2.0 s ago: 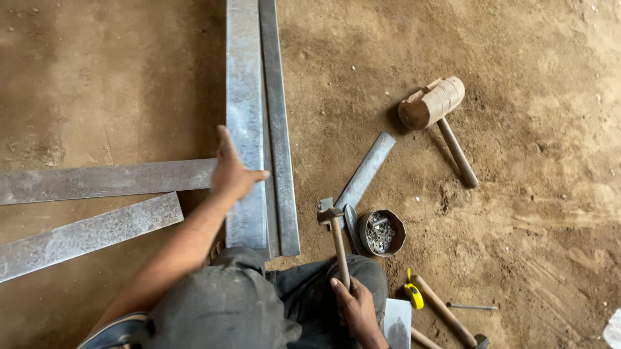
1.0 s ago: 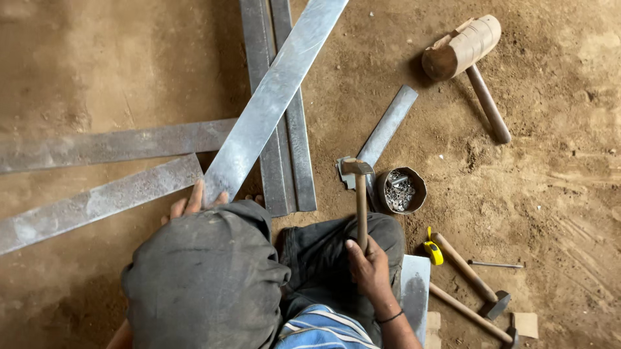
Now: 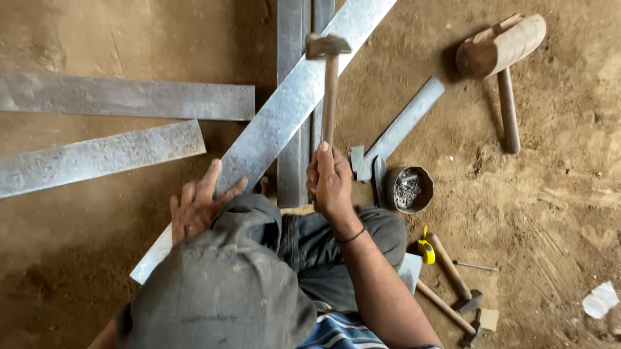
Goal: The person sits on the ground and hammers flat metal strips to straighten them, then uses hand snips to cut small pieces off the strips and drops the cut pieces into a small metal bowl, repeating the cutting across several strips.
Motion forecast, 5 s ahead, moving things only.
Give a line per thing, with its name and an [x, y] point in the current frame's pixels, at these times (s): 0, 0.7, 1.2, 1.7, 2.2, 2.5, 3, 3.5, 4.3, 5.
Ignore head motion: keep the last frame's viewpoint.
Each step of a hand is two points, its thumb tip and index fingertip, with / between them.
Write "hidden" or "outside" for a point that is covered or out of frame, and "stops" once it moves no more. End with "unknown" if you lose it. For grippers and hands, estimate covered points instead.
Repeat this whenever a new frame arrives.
long galvanized metal strip: [269, 131] [280, 125] [276, 129] [260, 155] [266, 152] [270, 151] [266, 155] [216, 176] [173, 184] [158, 180]
small wooden-handled hammer: [330, 100] [367, 144] [363, 130] [331, 115] [350, 106] [336, 116] [354, 116] [350, 122] [338, 109] [350, 96]
left hand: [252, 222]/[250, 185] [250, 209]/[247, 179] [237, 213]/[232, 182] [221, 221]/[218, 193] [220, 221]/[219, 195] [218, 220]/[220, 195] [216, 221]/[221, 197] [108, 267]/[118, 242] [38, 311]/[60, 272] [16, 319]/[38, 278]
right hand: [323, 142]/[318, 162] [354, 180]/[343, 199] [351, 172]/[343, 190] [334, 148]/[328, 166] [344, 144]/[336, 161] [335, 154]/[329, 171] [344, 156]/[337, 170] [344, 160]/[338, 178] [342, 132]/[335, 152] [343, 126]/[335, 144]

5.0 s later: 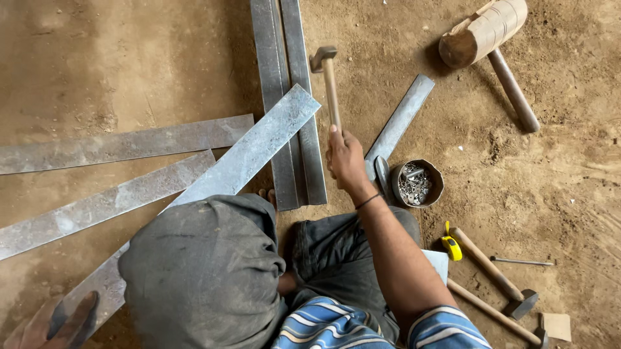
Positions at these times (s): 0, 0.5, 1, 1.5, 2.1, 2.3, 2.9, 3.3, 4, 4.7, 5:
long galvanized metal strip: [189, 202] [198, 191] [203, 186] [207, 189] [221, 190] [224, 189] [244, 178] [244, 180] [264, 160] [288, 131] [286, 118]
small wooden-handled hammer: [332, 100] [316, 108] [338, 127] [335, 137] [346, 136] [337, 148] [334, 154] [352, 146] [335, 162] [350, 157] [354, 188]
left hand: [87, 320]/[102, 285] [96, 329]/[106, 285] [94, 325]/[100, 288] [113, 314]/[114, 286] [124, 277]/[120, 253] [138, 276]/[128, 249] [216, 230]/[211, 201] [233, 221]/[229, 189] [247, 216]/[243, 180] [258, 200]/[257, 164] [258, 198]/[253, 156]
right hand: [331, 127]/[328, 145] [322, 132]/[323, 151] [343, 149]/[344, 167] [336, 170]/[334, 181] [344, 172]/[343, 187] [341, 178]/[341, 196] [339, 184]/[339, 202] [349, 179]/[347, 197] [340, 183]/[340, 202] [347, 182]/[345, 199] [345, 210]/[351, 223]

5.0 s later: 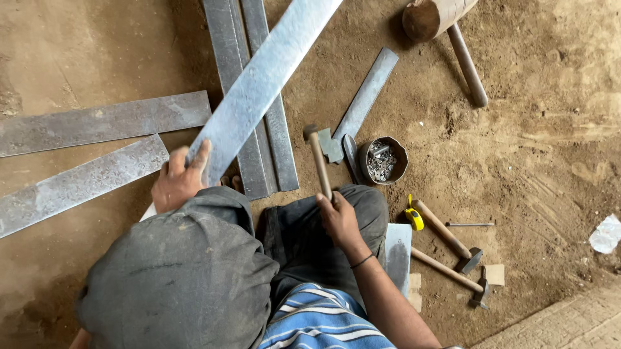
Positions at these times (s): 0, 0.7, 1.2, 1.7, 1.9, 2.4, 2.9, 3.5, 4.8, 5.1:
long galvanized metal strip: [250, 97] [237, 80] [250, 67] [249, 69] [249, 69] [250, 62] [294, 75] [266, 46] [301, 102] [301, 101]
small wooden-handled hammer: [320, 168] [372, 203] [407, 239] [404, 233] stops
small notched metal template: [330, 145] [330, 145] [330, 145] [327, 140] [323, 139] [338, 169] [350, 213] [331, 211] [351, 219] [348, 219]
left hand: [221, 185]/[211, 139] [197, 170]/[180, 170] [235, 143]/[234, 150] outside [149, 252]/[100, 216] [254, 150]/[208, 125] [275, 129]/[278, 138] [301, 126]/[279, 110] [324, 169]/[358, 184] [325, 169]/[357, 183]
right hand: [316, 192]/[322, 205] [363, 222]/[360, 226] [406, 246]/[418, 244] [324, 149]/[338, 141] [321, 144]/[337, 135] [337, 168]/[346, 157] [356, 221]/[355, 202] [334, 202]/[332, 202] [352, 234]/[354, 229] [357, 225]/[360, 223]

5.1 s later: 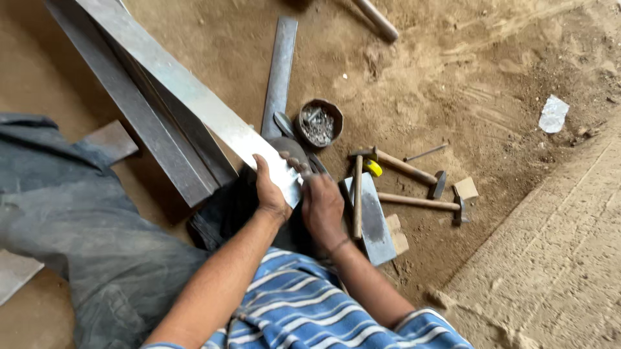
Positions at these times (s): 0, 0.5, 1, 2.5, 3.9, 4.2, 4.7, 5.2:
long galvanized metal strip: [186, 89] [182, 86] [162, 88] [133, 102] [137, 62] [146, 67] [166, 74] [174, 81]
small notched metal template: [293, 187] [292, 185] [337, 177] [322, 128] stops
large metal hand snips: [305, 153] [305, 153] [305, 153] [305, 153] [261, 191] [240, 173] [251, 172] [256, 172]
left hand: [248, 148]/[286, 151] [243, 148]/[284, 147] [219, 157]/[239, 154] [184, 185]/[188, 180] [203, 135]/[207, 132] [211, 137]/[216, 134] [223, 139]/[227, 136] [227, 141]/[231, 143]
right hand: [302, 189]/[304, 186] [297, 199]/[295, 194] [333, 178]/[337, 170] [324, 131]/[332, 129] [306, 248]/[302, 238] [286, 234]/[281, 220] [288, 223]/[292, 207] [283, 226]/[293, 228]

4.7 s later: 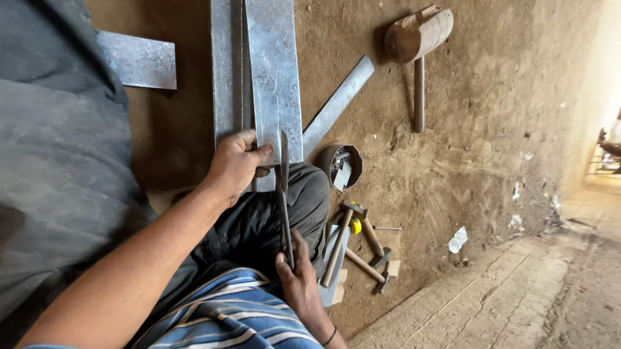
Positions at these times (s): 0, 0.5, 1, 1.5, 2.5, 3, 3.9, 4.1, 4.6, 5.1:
long galvanized metal strip: [273, 58] [275, 74] [255, 57] [276, 65] [269, 65] [279, 67] [274, 58] [281, 52] [271, 89] [263, 53]
large metal hand snips: [283, 199] [287, 199] [285, 202] [300, 203] [303, 200] [299, 193] [302, 190] [301, 188] [302, 179] [310, 190]
left hand: [272, 147]/[276, 147] [275, 152]/[277, 156] [268, 150]/[273, 148] [283, 161]/[287, 160] [281, 160]/[286, 157] [285, 156]/[286, 158] [285, 157]/[291, 156] [285, 155]/[292, 153] [281, 161]/[284, 164] [281, 156]/[286, 154]
right hand: [281, 259]/[289, 241] [274, 258]/[279, 262] [277, 257]/[289, 260] [303, 254]/[292, 255] [299, 256]/[294, 255] [293, 245]/[288, 251] [299, 245]/[294, 245] [305, 242]/[295, 247] [286, 244]/[292, 253] [294, 244]/[298, 248]

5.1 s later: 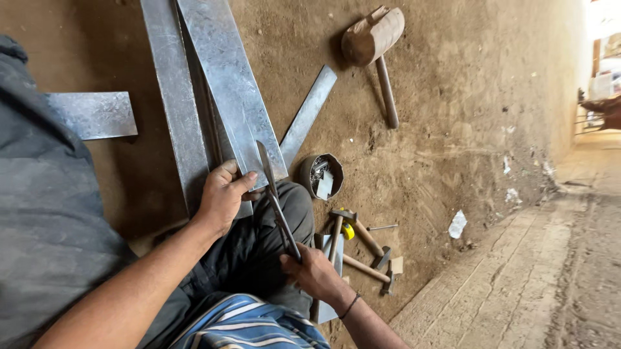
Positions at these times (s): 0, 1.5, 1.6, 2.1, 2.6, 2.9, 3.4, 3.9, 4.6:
long galvanized metal strip: [225, 78] [177, 19] [158, 22] [24, 64] [79, 247] [45, 260] [99, 278] [105, 275] [108, 269]
small notched metal template: [325, 185] [325, 185] [325, 185] [325, 185] [325, 177] [341, 206] [339, 244] [310, 263] [308, 261]
large metal hand snips: [275, 202] [340, 321] [328, 318] [336, 314] stops
left hand: [253, 173]/[259, 171] [224, 158]/[230, 156] [182, 113]/[198, 124] outside unknown
right hand: [283, 258]/[289, 261] [304, 308]/[295, 303] [297, 306]/[292, 312] [321, 194]/[330, 192] [322, 175]/[326, 180] [339, 204]/[342, 200] [337, 248]/[334, 240] [314, 271]/[314, 260] [313, 263]/[313, 252]

